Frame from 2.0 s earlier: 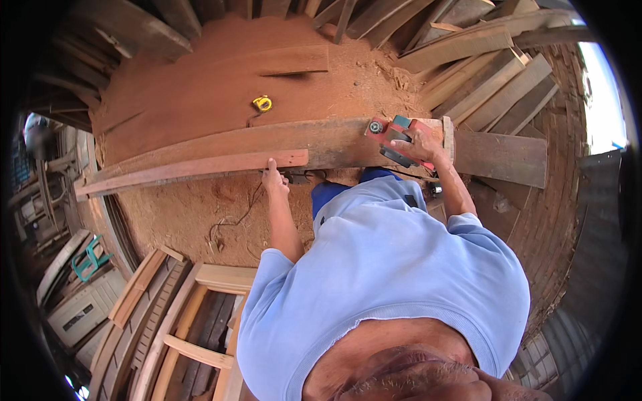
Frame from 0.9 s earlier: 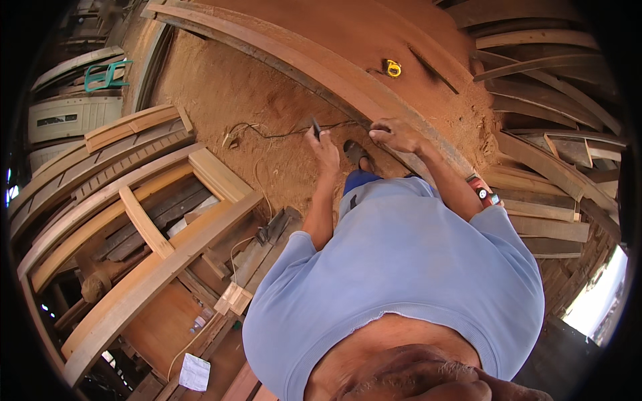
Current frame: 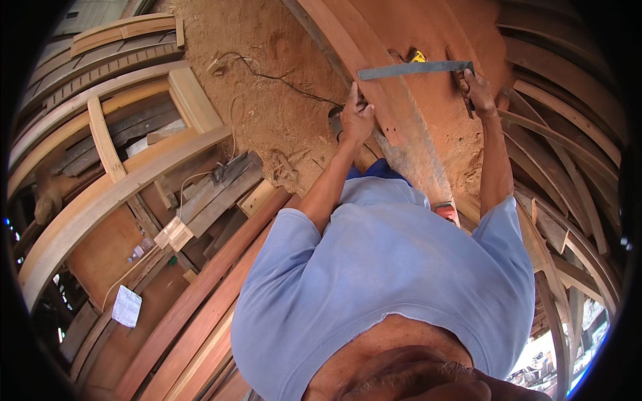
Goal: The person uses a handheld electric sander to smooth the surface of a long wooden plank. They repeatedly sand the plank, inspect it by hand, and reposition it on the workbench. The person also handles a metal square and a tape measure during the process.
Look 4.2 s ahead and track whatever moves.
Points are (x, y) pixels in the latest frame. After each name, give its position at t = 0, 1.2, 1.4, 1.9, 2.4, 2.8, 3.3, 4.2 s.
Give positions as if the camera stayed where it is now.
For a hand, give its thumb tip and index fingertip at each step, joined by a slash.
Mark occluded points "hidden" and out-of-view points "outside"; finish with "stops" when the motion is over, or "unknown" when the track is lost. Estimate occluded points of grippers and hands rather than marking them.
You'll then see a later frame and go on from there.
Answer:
long reddish wooden plank: (339, 42) (330, 38) (329, 24) (326, 14) (326, 1) (289, 21) outside outside
metal try square: (431, 67) (449, 53) (452, 103) (406, 147) (398, 163) stops
left hand: (371, 106)/(352, 84) (369, 107)/(353, 93) (377, 126)/(371, 117) (363, 138)/(359, 130) (353, 131)/(348, 125) (322, 118)/(348, 106) (119, 97)/outside unknown
right hand: (466, 70)/(461, 78) (470, 79)/(461, 83) (429, 129)/(435, 123) (411, 140)/(420, 128) (390, 122)/(403, 99) (359, 145)/(359, 127) (212, 284)/(72, 105) unknown

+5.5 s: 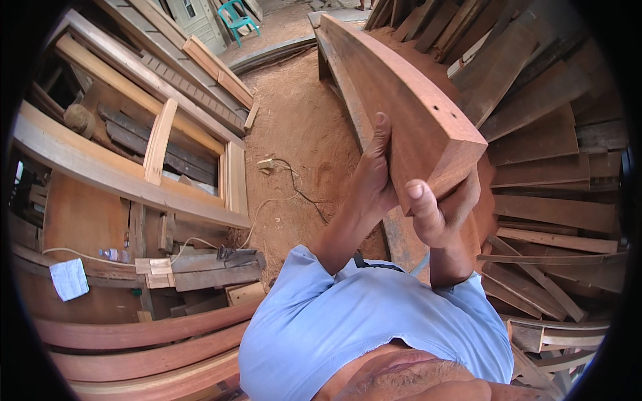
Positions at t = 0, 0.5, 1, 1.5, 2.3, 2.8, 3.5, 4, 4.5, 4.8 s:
long reddish wooden plank: (391, 90) (390, 99) (383, 102) (396, 96) (401, 63) (393, 68) (375, 107) (371, 145) (373, 173) (369, 160)
left hand: (376, 117)/(417, 114) (379, 116)/(417, 114) (370, 130)/(400, 123) (363, 113)/(400, 103) (356, 67)/(384, 56) (351, 76)/(375, 63) (343, 117)/(371, 110) (379, 210)/(384, 209) (378, 225)/(377, 226) (386, 235)/(378, 228)
right hand: (412, 189)/(443, 129) (416, 180)/(447, 134) (441, 183)/(450, 108) (495, 158)/(468, 126) (517, 92)/(479, 60) (505, 99)/(468, 64) (466, 166)/(443, 129) (409, 235)/(401, 231) (395, 248)/(403, 244) (429, 278)/(436, 278)

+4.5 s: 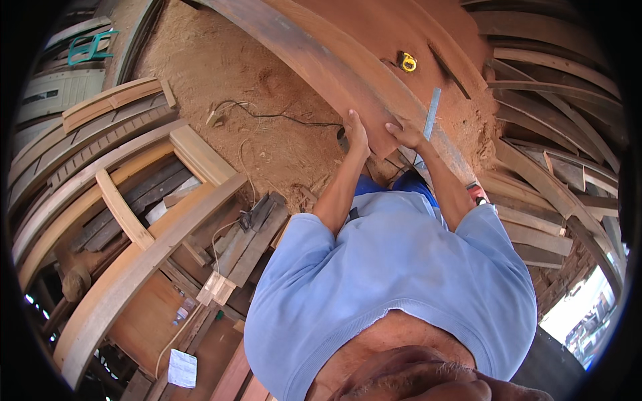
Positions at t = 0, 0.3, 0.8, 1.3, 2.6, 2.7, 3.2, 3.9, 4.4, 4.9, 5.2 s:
red electric planer/sander: (478, 194) (478, 194) (478, 194) (485, 211) (432, 154) (434, 150) (387, 100) (411, 121) (393, 99) (331, 59) (388, 117)
long reddish wooden plank: (306, 58) (294, 46) (307, 49) (304, 49) (327, 72) (332, 79) (321, 69) (325, 71) (314, 64) (335, 81) (324, 70)
left hand: (351, 112)/(351, 110) (366, 114)/(354, 110) (362, 111)/(355, 112) (360, 108)/(349, 107) (352, 119)/(345, 113) (349, 121)/(348, 113) (352, 122)/(356, 110) (342, 128)/(342, 119) (348, 129)/(347, 118) (357, 121)/(356, 118) (341, 127)/(344, 120)
right hand: (385, 126)/(391, 112) (442, 138)/(449, 133) (437, 179)/(442, 168) (479, 220)/(482, 218) (431, 151)/(431, 157) (436, 162)/(434, 161) (383, 97)/(386, 100) (405, 126)/(402, 120) (389, 117)/(392, 110) (314, 45)/(315, 52) (386, 123)/(386, 116)

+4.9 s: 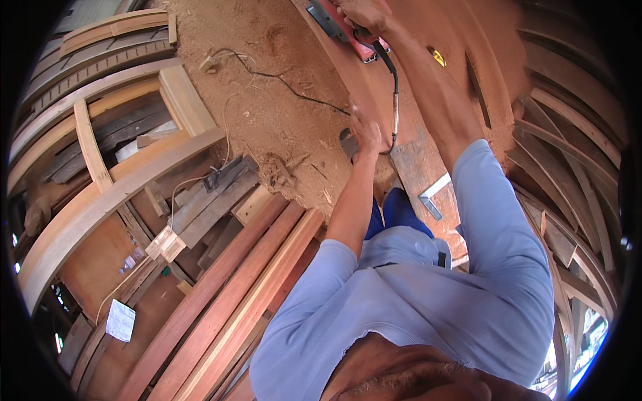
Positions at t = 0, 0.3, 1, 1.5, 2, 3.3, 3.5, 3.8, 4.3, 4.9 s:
red electric planer/sander: (346, 22) (390, 115) (351, 52) (389, 159) (347, 79) (345, 49) (341, 24) (402, 99) (412, 113) outside
long reddish wooden plank: (346, 55) (338, 38) (367, 94) (345, 52) (326, 19) (328, 42) (354, 67) (337, 35) (335, 37) (341, 42)
left hand: (356, 108)/(356, 104) (334, 109)/(342, 102) (332, 118)/(350, 111) (331, 123)/(361, 117) (334, 126)/(360, 120) (352, 121)/(361, 113) (358, 116)/(355, 112) (354, 116)/(352, 114) (353, 117)/(358, 113) (366, 114)/(365, 115)
right hand: (333, 2)/(332, 12) (389, 125)/(391, 116) (334, 39)/(343, 36) (390, 175)/(393, 167) (337, 79)/(350, 71) (331, 49)/(344, 38) (318, 5)/(322, 4) (397, 106)/(397, 99) (408, 131)/(409, 124) outside/(356, 6)

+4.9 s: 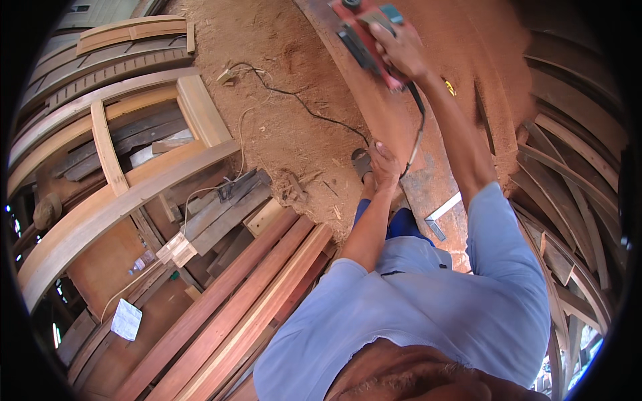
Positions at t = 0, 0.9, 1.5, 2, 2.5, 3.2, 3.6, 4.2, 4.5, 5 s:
red electric planer/sander: (371, 38) (488, 286) (469, 276) (471, 268) stops
long reddish wooden plank: (359, 70) (338, 39) (342, 38) (338, 56) (332, 77) (346, 62) (353, 72) (352, 75) (358, 84) (363, 91)
metal try square: (444, 208) (444, 208) (444, 208) (444, 208) (444, 208) (444, 208) (452, 196) (467, 168) (492, 129) (451, 120)
left hand: (380, 141)/(379, 141) (365, 125)/(359, 133) (366, 127)/(364, 130) (360, 134)/(363, 134) (342, 150)/(353, 141) (387, 132)/(380, 121) (388, 132)/(375, 118) (394, 158)/(371, 135) (395, 160)/(374, 139) (396, 163)/(374, 141)
right hand: (372, 24)/(377, 42) (472, 275)/(469, 272) (470, 268)/(470, 271) (421, 185)/(430, 175) (376, 162)/(377, 150) (393, 171)/(407, 159) (429, 217)/(440, 202) (466, 190)/(471, 188) (525, 159)/(518, 159) (489, 124)/(484, 124)

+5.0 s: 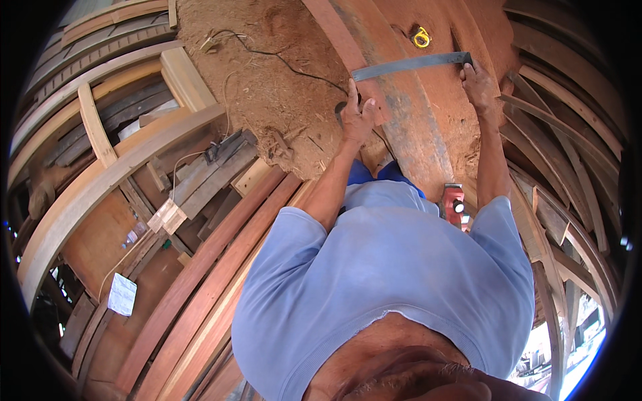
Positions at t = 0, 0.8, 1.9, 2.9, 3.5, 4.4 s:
long reddish wooden plank: (336, 35) (329, 27) outside hidden hidden hidden
metal try square: (426, 61) (431, 48) (420, 121) stops
left hand: (372, 101)/(350, 82) (373, 103)/(350, 85) (355, 112)/(361, 114) (136, 176)/(215, 39) unknown
right hand: (466, 64)/(461, 65) (470, 65)/(463, 71) (362, 108)/(384, 83) unknown

